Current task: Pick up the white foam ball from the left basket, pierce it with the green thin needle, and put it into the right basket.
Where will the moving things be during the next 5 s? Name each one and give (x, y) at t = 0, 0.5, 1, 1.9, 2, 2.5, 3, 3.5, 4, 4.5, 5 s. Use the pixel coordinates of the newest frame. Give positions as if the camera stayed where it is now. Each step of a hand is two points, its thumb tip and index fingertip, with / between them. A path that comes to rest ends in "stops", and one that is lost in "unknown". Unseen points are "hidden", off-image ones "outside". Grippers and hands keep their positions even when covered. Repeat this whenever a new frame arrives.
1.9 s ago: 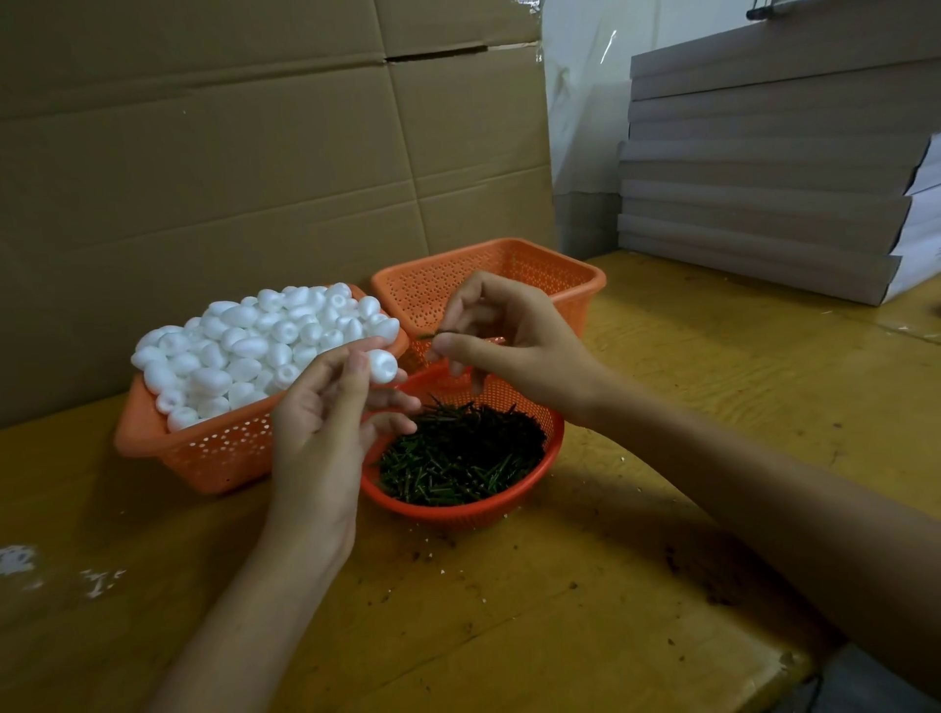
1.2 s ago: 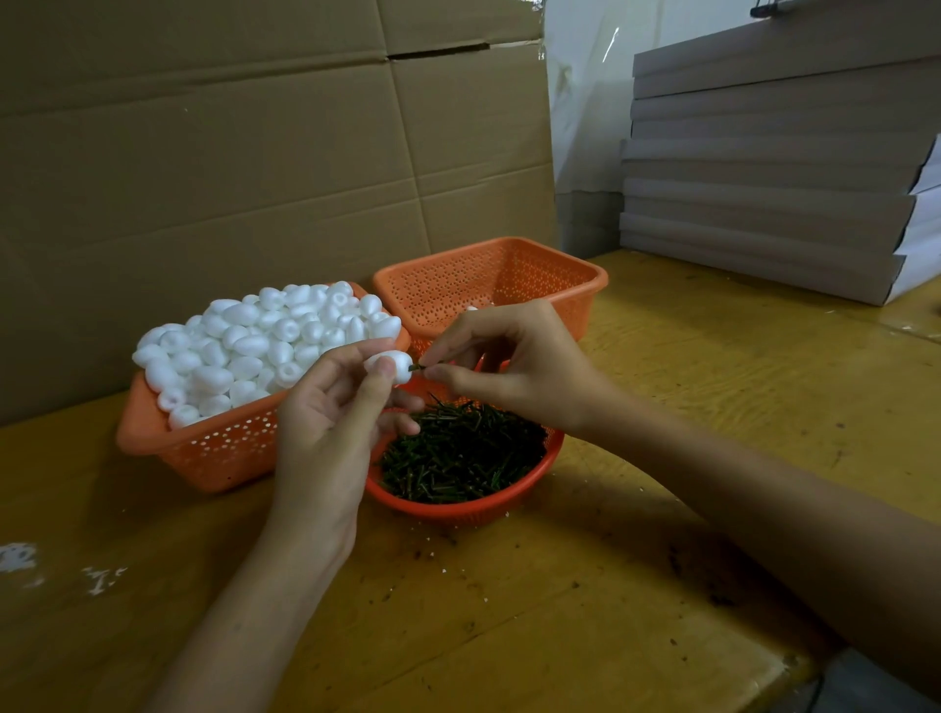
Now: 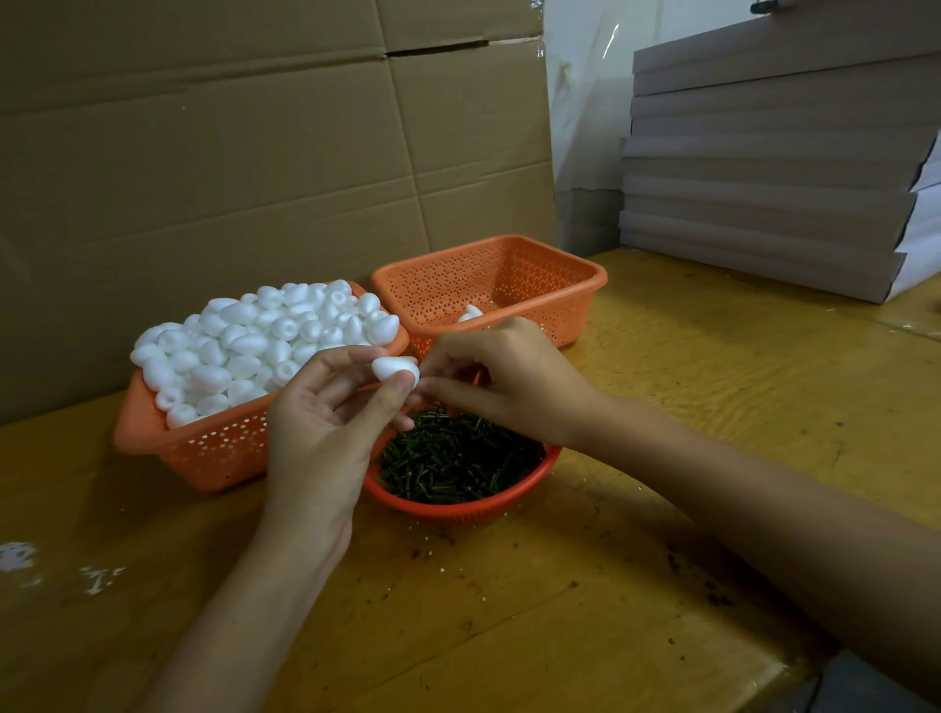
white foam ball: (396, 370) (407, 378) (407, 375) (404, 367) (404, 366) (402, 366) (403, 364) (406, 364) (424, 313) (515, 271) (511, 287)
thin green needle: hidden hidden hidden hidden hidden hidden hidden hidden (443, 327) (528, 280) (526, 291)
left hand: (404, 375)/(383, 354) (424, 389)/(404, 364) (419, 385)/(401, 360) (415, 382)/(397, 344) (414, 382)/(397, 345) (415, 381)/(396, 345) (412, 379)/(393, 345) (412, 379)/(395, 348) (376, 352)/(355, 320) (316, 397)/(278, 406) (314, 396)/(262, 409)
right hand: (426, 377)/(428, 375) (433, 404)/(432, 401) (431, 398)/(429, 401) (431, 381)/(428, 385) (431, 381)/(428, 385) (432, 378)/(427, 388) (432, 374)/(426, 387) (433, 379)/(426, 388) (450, 336)/(454, 341) (528, 277)/(535, 282) (526, 289)/(533, 289)

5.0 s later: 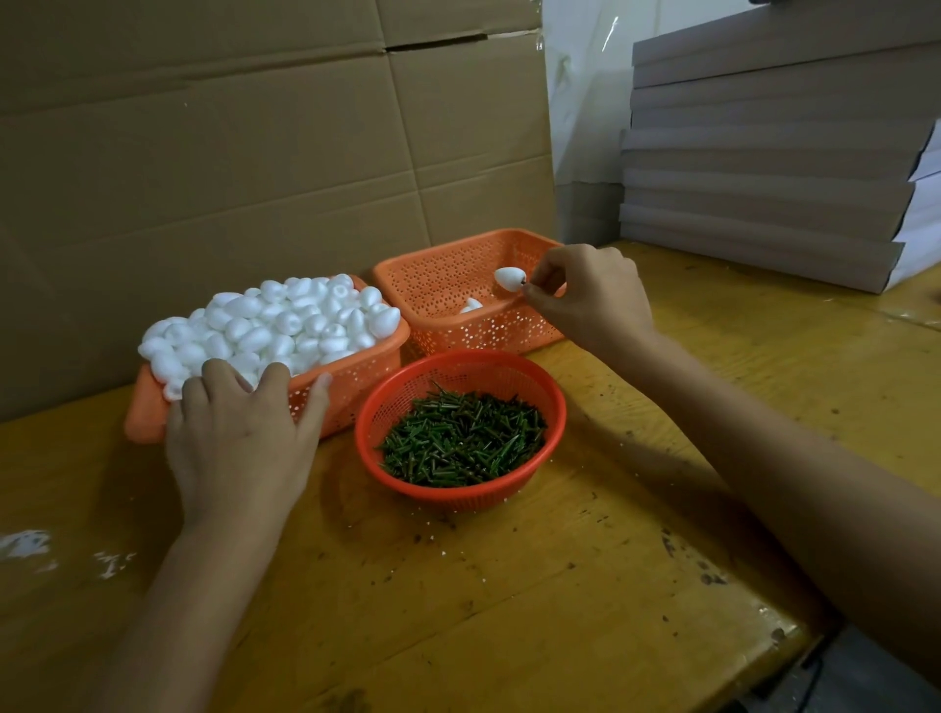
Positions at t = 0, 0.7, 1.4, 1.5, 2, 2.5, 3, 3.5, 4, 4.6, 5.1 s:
white foam ball: hidden hidden hidden hidden (322, 349) (425, 397) (407, 392) (400, 393) (396, 394) (416, 392) (418, 391)
left hand: (317, 387)/(267, 399) (324, 368)/(273, 432) (315, 368)/(281, 398) (305, 365)/(276, 378) (328, 351)/(317, 323) (441, 417)/(429, 374) (425, 402)/(423, 375) (418, 399)/(418, 381) (422, 401)/(425, 387) (441, 404)/(428, 365) (432, 401)/(428, 373)
right hand: (525, 281)/(532, 280) (525, 282)/(531, 280) (524, 266)/(531, 265) (526, 266)/(533, 266) (468, 323)/(463, 326) (463, 435)/(444, 432) (463, 437)/(439, 438) stops

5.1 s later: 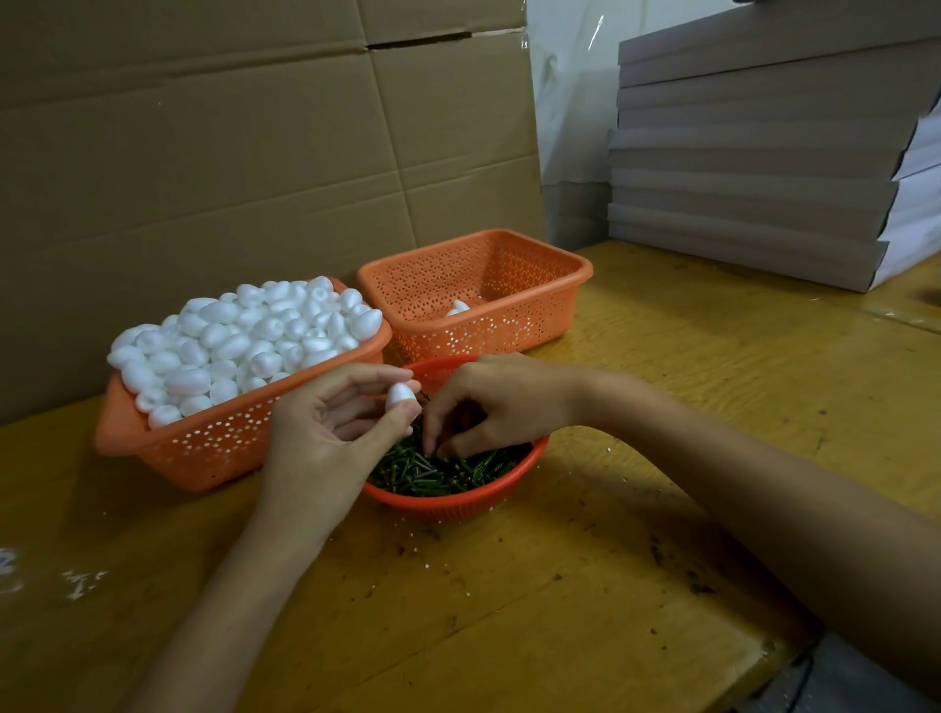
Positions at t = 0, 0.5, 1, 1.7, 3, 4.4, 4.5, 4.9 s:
right hand: (449, 447)/(424, 449) (449, 447)/(424, 449) (447, 447)/(422, 449) (443, 430)/(436, 429) (436, 416)/(431, 411) (435, 435)/(423, 427) stops

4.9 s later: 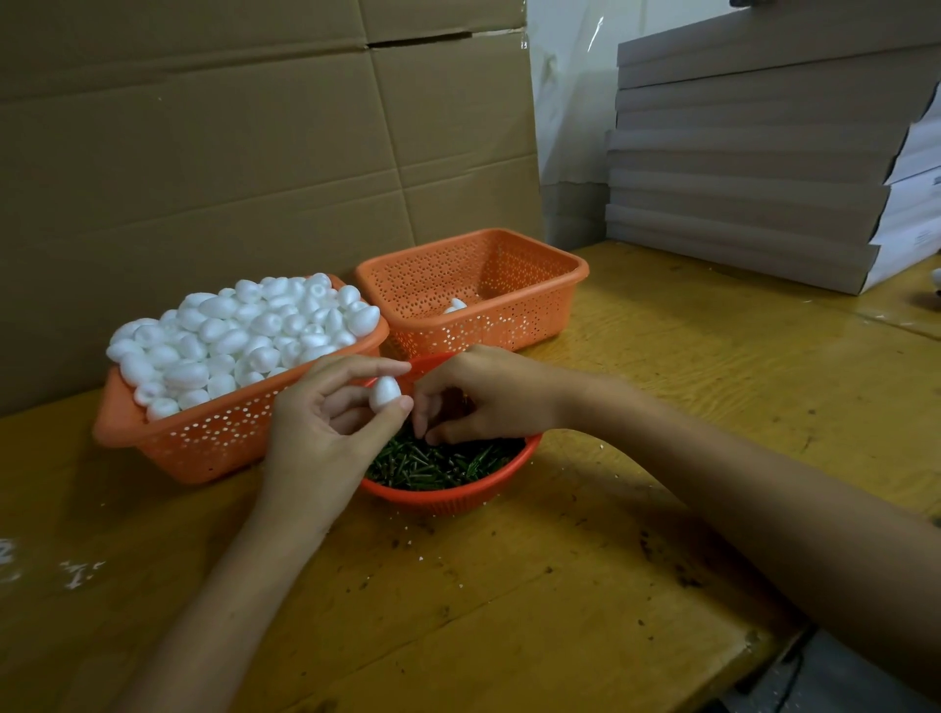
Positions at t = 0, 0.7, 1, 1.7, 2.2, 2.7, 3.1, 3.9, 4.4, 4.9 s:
left hand: (410, 403)/(406, 371) (410, 404)/(405, 375) (391, 395)/(404, 368) (399, 393)/(392, 361) (403, 399)/(397, 365) (394, 384)/(381, 349) (393, 385)/(374, 363) (407, 400)/(398, 366) (403, 401)/(387, 364) (408, 401)/(395, 367)
right hand: (436, 431)/(420, 425) (436, 434)/(419, 426) (437, 435)/(420, 427) (439, 427)/(427, 415) (436, 424)/(427, 410) (435, 395)/(426, 379) (422, 398)/(420, 381) (422, 400)/(421, 368) (421, 397)/(408, 364) (416, 390)/(416, 365)

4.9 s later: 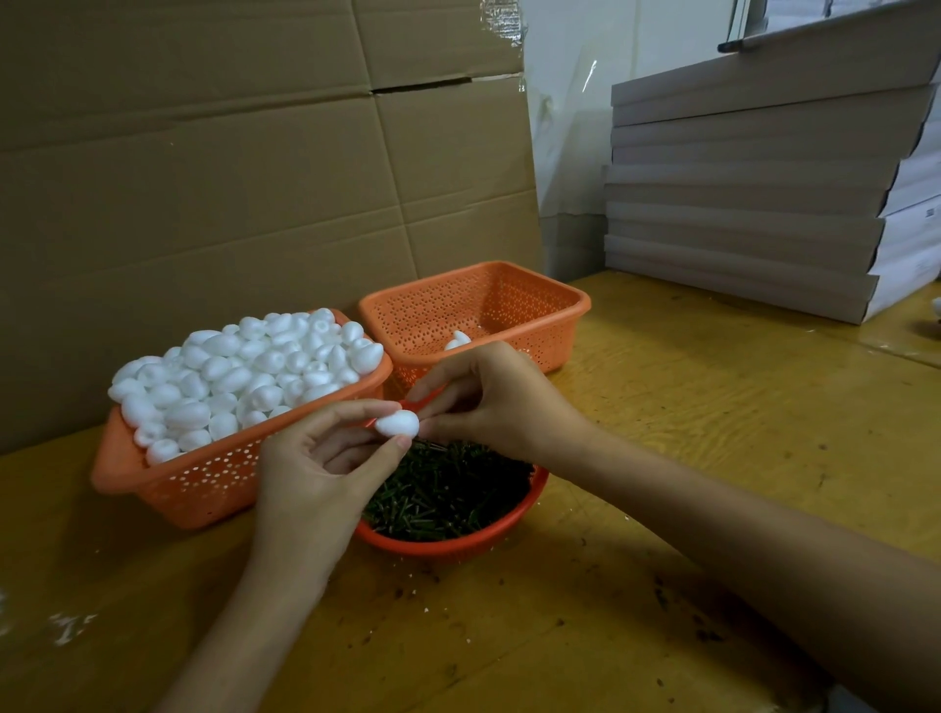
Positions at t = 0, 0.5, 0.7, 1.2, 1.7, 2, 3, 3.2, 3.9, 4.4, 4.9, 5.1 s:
white foam ball: (397, 425) (391, 419) (393, 421) (397, 418) (401, 418) (401, 419) (388, 416) (389, 416) (490, 318) (488, 325) hidden hidden
left hand: (412, 442)/(400, 408) (402, 439)/(392, 400) (404, 439)/(394, 401) (405, 437)/(381, 396) (411, 431)/(393, 386) (406, 434)/(394, 389) (393, 427)/(379, 398) (397, 427)/(380, 392) (257, 420)/(237, 404) (262, 422)/(245, 464) (258, 412)/(244, 472) (268, 421)/(245, 480)
right hand: (420, 430)/(420, 404) (424, 425)/(426, 416) (426, 427)/(427, 416) (420, 445)/(428, 416) (418, 448)/(418, 408) (418, 450)/(418, 406) (417, 433)/(430, 405) (417, 435)/(426, 412) (505, 321)/(508, 319) (506, 315)/(510, 299) (515, 294)/(521, 274) (512, 298)/(517, 279)

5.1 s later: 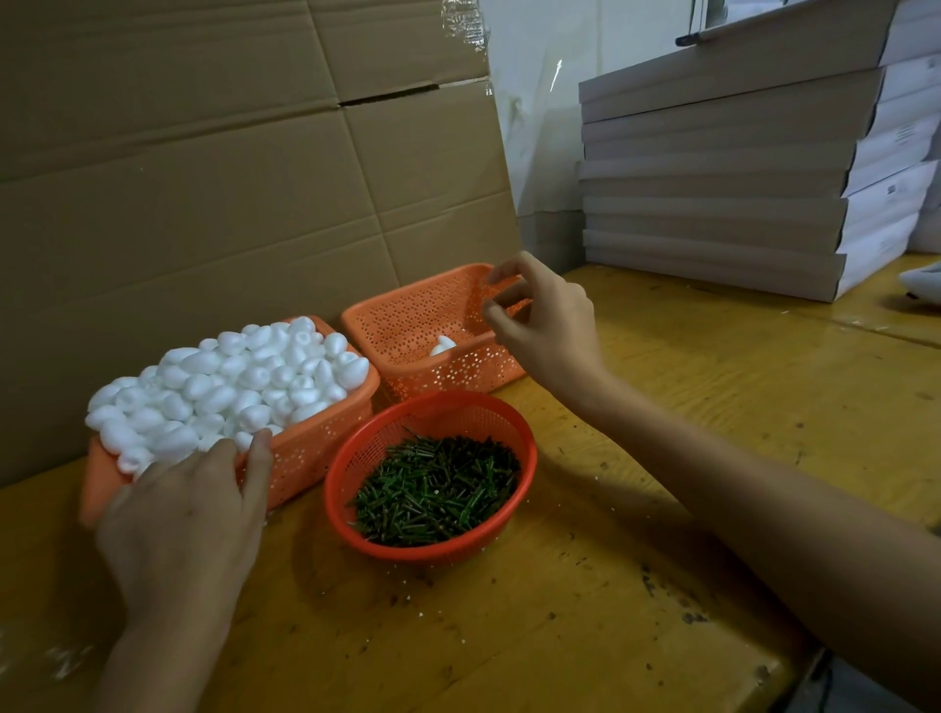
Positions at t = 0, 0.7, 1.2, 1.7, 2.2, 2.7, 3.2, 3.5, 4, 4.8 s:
white foam ball: hidden hidden hidden hidden hidden (203, 451) (314, 415) (325, 424) (367, 433) (359, 437)
left hand: (254, 439)/(235, 500) (277, 449)/(245, 480) (264, 434)/(253, 457) (254, 429)/(240, 484) (239, 431)/(237, 477) (221, 433)/(215, 432) (290, 430)/(295, 398) (301, 434)/(316, 399) (383, 438)/(360, 419) (369, 441)/(363, 417)
right hand: (488, 301)/(492, 282) (489, 297)/(496, 278) (484, 302)/(491, 280) (482, 305)/(486, 285) (481, 307)/(485, 287) (470, 322)/(471, 307) (425, 427)/(420, 429) (431, 489)/(416, 483) (431, 472)/(419, 472) (426, 455)/(423, 441)

